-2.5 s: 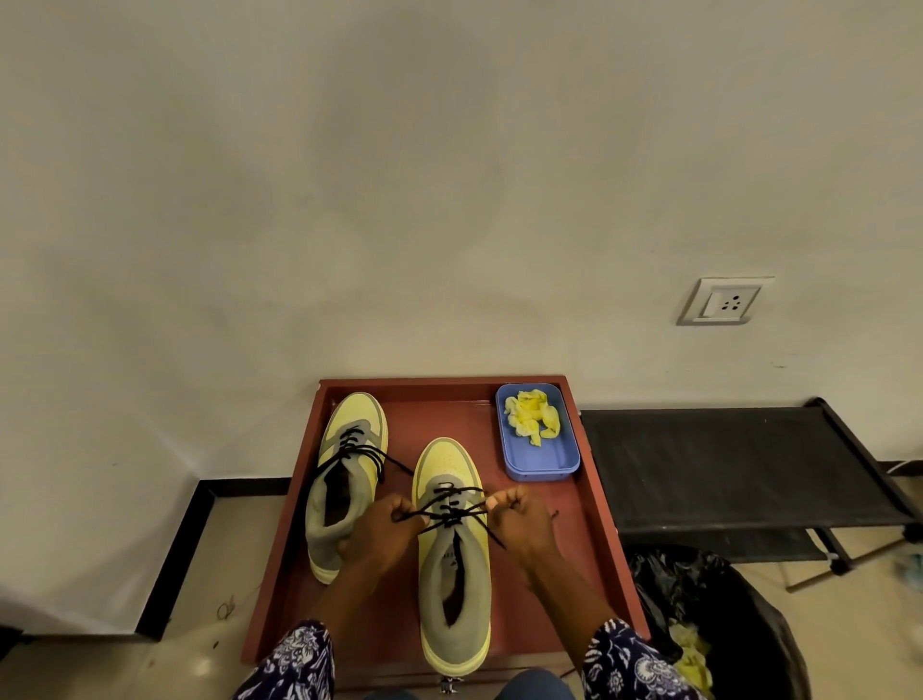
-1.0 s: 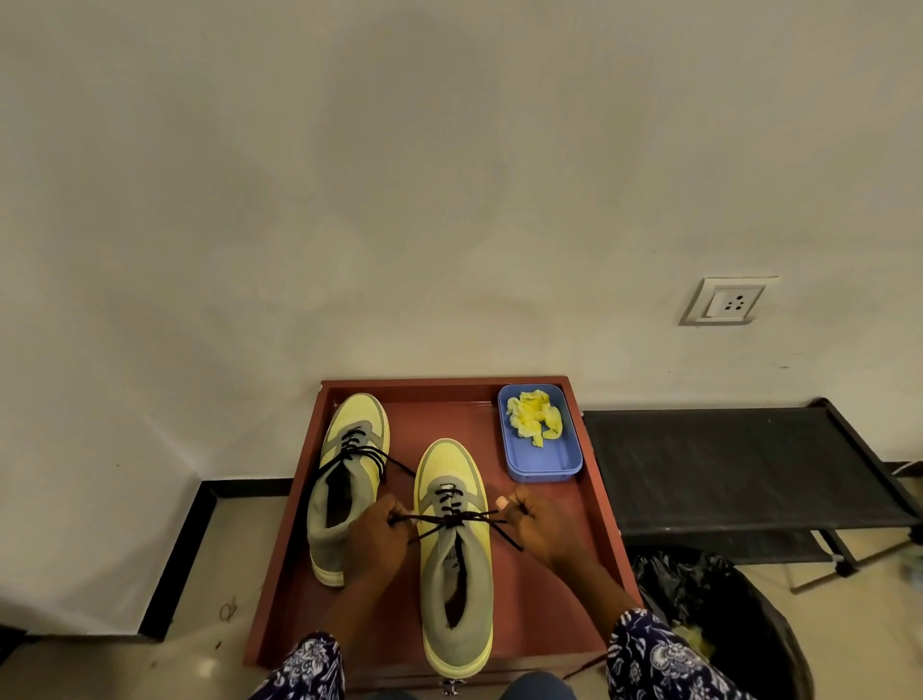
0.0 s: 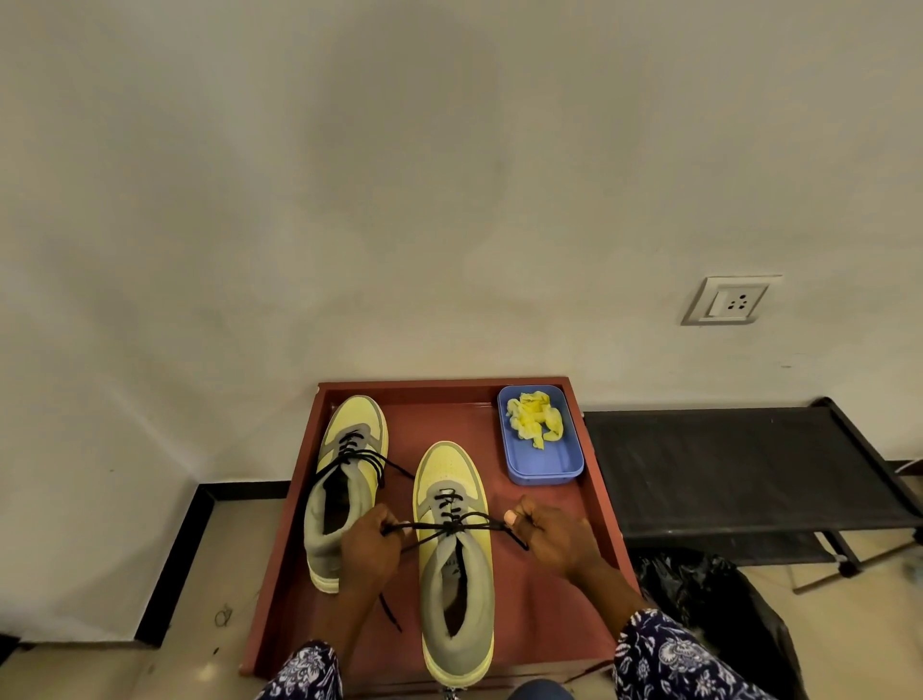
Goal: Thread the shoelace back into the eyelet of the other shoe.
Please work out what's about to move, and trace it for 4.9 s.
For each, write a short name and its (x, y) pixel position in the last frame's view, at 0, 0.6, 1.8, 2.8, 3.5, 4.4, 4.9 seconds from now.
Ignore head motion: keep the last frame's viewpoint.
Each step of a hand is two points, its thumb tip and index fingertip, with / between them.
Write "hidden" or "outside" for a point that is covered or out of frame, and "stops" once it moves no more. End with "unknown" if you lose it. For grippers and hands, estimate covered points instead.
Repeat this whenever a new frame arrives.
yellow and grey sneaker: (454, 557) (454, 557) (455, 557) (434, 506) (420, 484) stops
black shoelace: (451, 524) (454, 523) (456, 525) (434, 476) (419, 458) stops
left hand: (403, 528)/(398, 537) (433, 543)/(433, 519) (433, 553)/(438, 574) (404, 502)/(408, 506) (391, 481)/(392, 481) (329, 525)/(320, 530) (335, 537)/(341, 543)
right hand: (506, 513)/(521, 538) (498, 517)/(489, 503) (472, 559)/(473, 549) (457, 513)/(463, 497) (439, 493)/(444, 478) (414, 509)/(430, 509) (411, 532)/(428, 531)

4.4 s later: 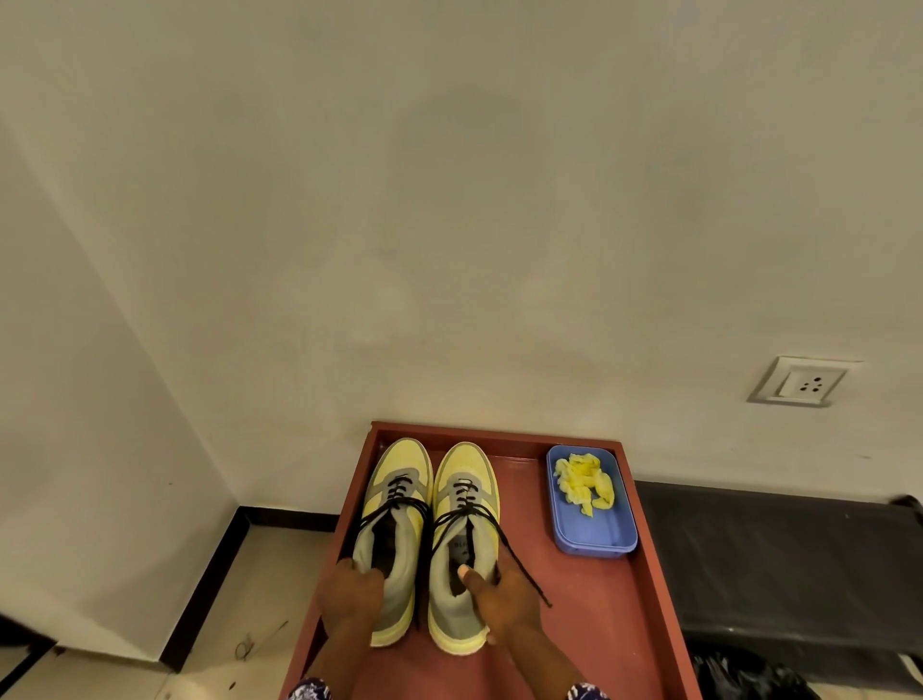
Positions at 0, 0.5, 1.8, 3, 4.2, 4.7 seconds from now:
yellow and grey sneaker: (464, 544) (463, 545) (542, 552) (804, 585) (804, 574) (783, 568)
yellow and grey sneaker: (392, 535) (397, 538) (456, 537) (684, 546) (712, 553) (699, 554)
black shoelace: (467, 508) (466, 509) (539, 499) (794, 528) (795, 538) (779, 537)
left hand: (372, 573)/(361, 576) (377, 587)/(381, 594) (458, 592)/(456, 605) (695, 598)/(708, 597) (727, 608)/(740, 602) (720, 611)/(715, 598)
right hand: (459, 568)/(474, 570) (454, 592)/(472, 594) (540, 591)/(554, 589) (824, 629)/(830, 609) (838, 625)/(837, 603) (823, 617)/(822, 595)

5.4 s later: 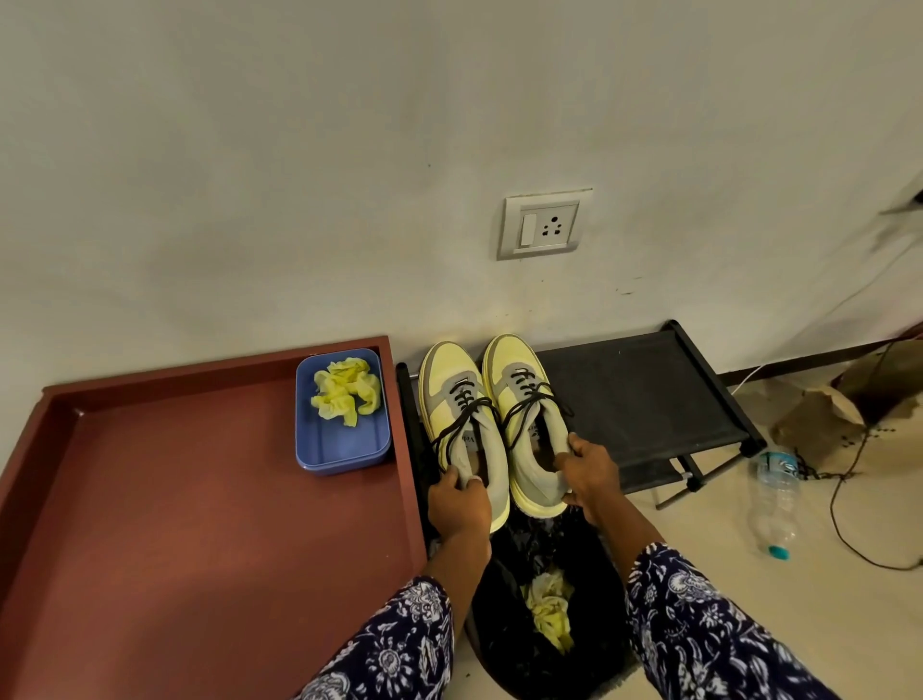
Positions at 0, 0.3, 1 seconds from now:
yellow and grey sneaker: (463, 432) (465, 438) (444, 449)
left hand: (479, 481)/(480, 475) (471, 478)/(476, 479) (400, 446)/(395, 480)
right hand: (559, 457)/(574, 435) (552, 445)/(573, 440) (498, 454)/(511, 449)

